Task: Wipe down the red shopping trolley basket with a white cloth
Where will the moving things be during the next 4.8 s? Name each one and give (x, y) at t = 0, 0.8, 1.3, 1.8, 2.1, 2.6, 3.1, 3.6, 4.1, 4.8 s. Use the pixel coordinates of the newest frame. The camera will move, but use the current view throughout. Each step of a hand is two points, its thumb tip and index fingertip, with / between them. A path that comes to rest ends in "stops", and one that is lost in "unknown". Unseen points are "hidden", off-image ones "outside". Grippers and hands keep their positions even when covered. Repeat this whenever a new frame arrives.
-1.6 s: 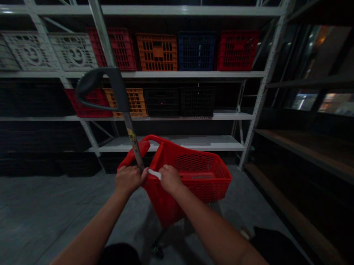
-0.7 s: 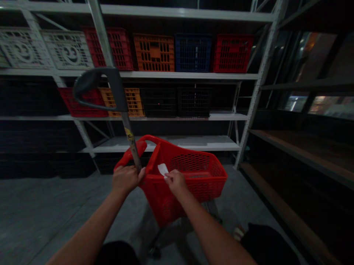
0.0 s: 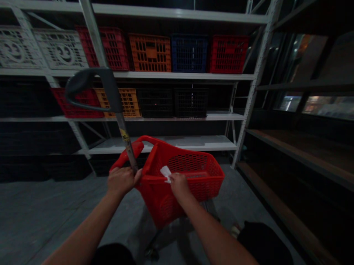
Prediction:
red shopping trolley: (173, 181) (172, 182) (174, 183) (174, 182) (174, 183) (157, 200) stops
white cloth: (166, 173) (219, 173) (201, 173) (165, 173) (204, 174) (170, 206) (166, 227) (163, 246) (164, 245) (170, 233)
left hand: (141, 170)/(132, 175) (142, 171)/(133, 176) (143, 171)/(134, 175) (143, 171)/(134, 174) (143, 171)/(135, 173) (161, 202)/(158, 194) unknown
right hand: (172, 179)/(167, 178) (221, 177)/(217, 174) (206, 178)/(202, 175) (171, 180)/(167, 176) (209, 179)/(204, 175) (178, 214)/(173, 205) (173, 178)/(175, 179) (171, 167)/(171, 168) (170, 175)/(171, 176) (176, 217)/(178, 220)

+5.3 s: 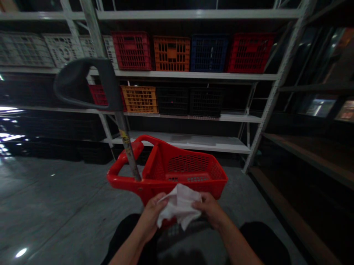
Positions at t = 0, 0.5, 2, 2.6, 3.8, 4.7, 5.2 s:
red shopping trolley: (174, 182) (174, 182) (174, 182) (173, 185) (181, 170) stops
white cloth: (179, 205) (185, 209) (182, 215) (188, 174) (180, 171) (168, 166) (169, 166)
right hand: (193, 206)/(190, 200) (199, 199)/(196, 198) (195, 208)/(192, 194) (190, 183)/(187, 180) (183, 177)/(176, 168) (172, 173)/(165, 165) (173, 172)/(168, 165)

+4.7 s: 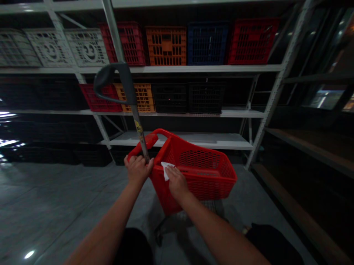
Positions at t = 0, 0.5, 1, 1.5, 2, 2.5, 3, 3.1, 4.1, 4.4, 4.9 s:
red shopping trolley: (183, 174) (181, 174) (181, 174) (180, 175) (179, 175) (180, 175) (178, 175) (177, 176) (177, 167) stops
white cloth: (167, 169) (168, 170) (209, 176) (206, 177) (208, 179) (192, 176) (178, 173) (189, 175) (222, 188) (213, 190) (212, 191)
left hand: (153, 161)/(148, 164) (154, 160)/(149, 164) (153, 160)/(147, 163) (150, 159)/(144, 163) (148, 159)/(143, 163) (149, 159)/(144, 164) (147, 159)/(142, 163) (147, 159)/(142, 163) (197, 178)/(192, 181) stops
right hand: (172, 177)/(165, 168) (173, 176)/(168, 168) (213, 186)/(204, 175) (213, 186)/(203, 176) (216, 188)/(207, 178) (197, 185)/(189, 175) (182, 181)/(176, 172) (195, 184)/(187, 175) (230, 201)/(220, 190) (220, 202)/(213, 189) (216, 205)/(210, 191)

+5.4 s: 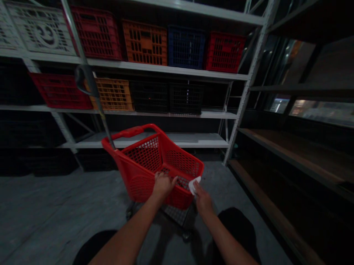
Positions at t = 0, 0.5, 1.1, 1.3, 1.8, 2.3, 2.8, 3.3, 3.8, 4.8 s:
white cloth: (194, 185) (192, 186) (190, 189) (190, 190) (198, 180) (197, 177) (184, 190) (189, 181) (187, 186) (175, 196)
left hand: (177, 177)/(171, 181) (176, 177)/(170, 181) (174, 177)/(169, 181) (174, 177)/(169, 181) (175, 177)/(170, 181) (170, 179)/(167, 185) (165, 179)/(161, 185) (167, 178)/(163, 184) (161, 181)/(158, 188) (155, 185)/(154, 191)
right hand: (200, 193)/(194, 181) (196, 196)/(190, 185) (192, 195)/(189, 192) (192, 196)/(188, 192) (200, 191)/(193, 185) (199, 185)/(192, 180) (185, 196)/(181, 191) (190, 187)/(186, 186) (190, 190)/(186, 188) (181, 201)/(176, 198)

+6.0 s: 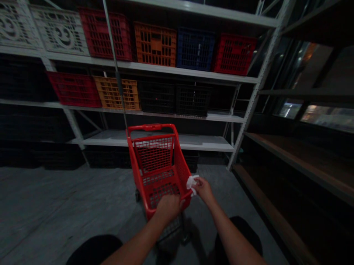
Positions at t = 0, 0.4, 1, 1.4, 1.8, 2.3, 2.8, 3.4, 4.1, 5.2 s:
red shopping trolley: (158, 172) (159, 172) (160, 174) (160, 175) (158, 178) (160, 181) (159, 175) (161, 176) (162, 175) (162, 178)
white cloth: (192, 184) (185, 177) (183, 178) (183, 195) (180, 178) (182, 176) (169, 189) (178, 180) (181, 174) (188, 165)
left hand: (185, 200)/(178, 203) (175, 201)/(170, 204) (173, 205)/(167, 205) (168, 215)/(163, 209) (161, 223)/(153, 218) (158, 235)/(149, 222) (171, 204)/(167, 199) (174, 209)/(170, 208) (170, 209)/(167, 208) (157, 212)/(154, 213)
right hand: (193, 185)/(193, 182) (186, 179)/(188, 180) (185, 177)/(186, 178) (185, 192)/(183, 192) (182, 178)/(181, 180) (184, 175)/(183, 176) (172, 188)/(171, 189) (181, 179)/(180, 179) (181, 173)/(180, 175) (188, 162)/(187, 164)

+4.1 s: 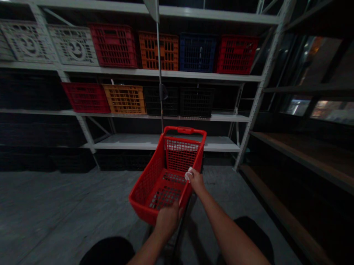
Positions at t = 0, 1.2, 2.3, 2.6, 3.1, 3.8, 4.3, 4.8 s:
red shopping trolley: (170, 176) (170, 179) (169, 179) (168, 177) (170, 175) (167, 178) (160, 178) (155, 179)
white cloth: (189, 174) (195, 166) (203, 152) (194, 163) (169, 194) (190, 166) (184, 169) (189, 168)
left hand: (179, 209)/(176, 208) (167, 212)/(164, 213) (158, 211)/(155, 215) (156, 211)/(152, 216) (161, 213)/(157, 210) (155, 208)/(148, 209) (157, 188)/(151, 189) (152, 181)/(146, 188)
right hand: (188, 174)/(187, 176) (195, 163)/(194, 165) (204, 154)/(201, 151) (196, 162)/(193, 160) (169, 196)/(164, 193) (189, 166)/(187, 166) (184, 169)/(180, 168) (194, 169)/(191, 165)

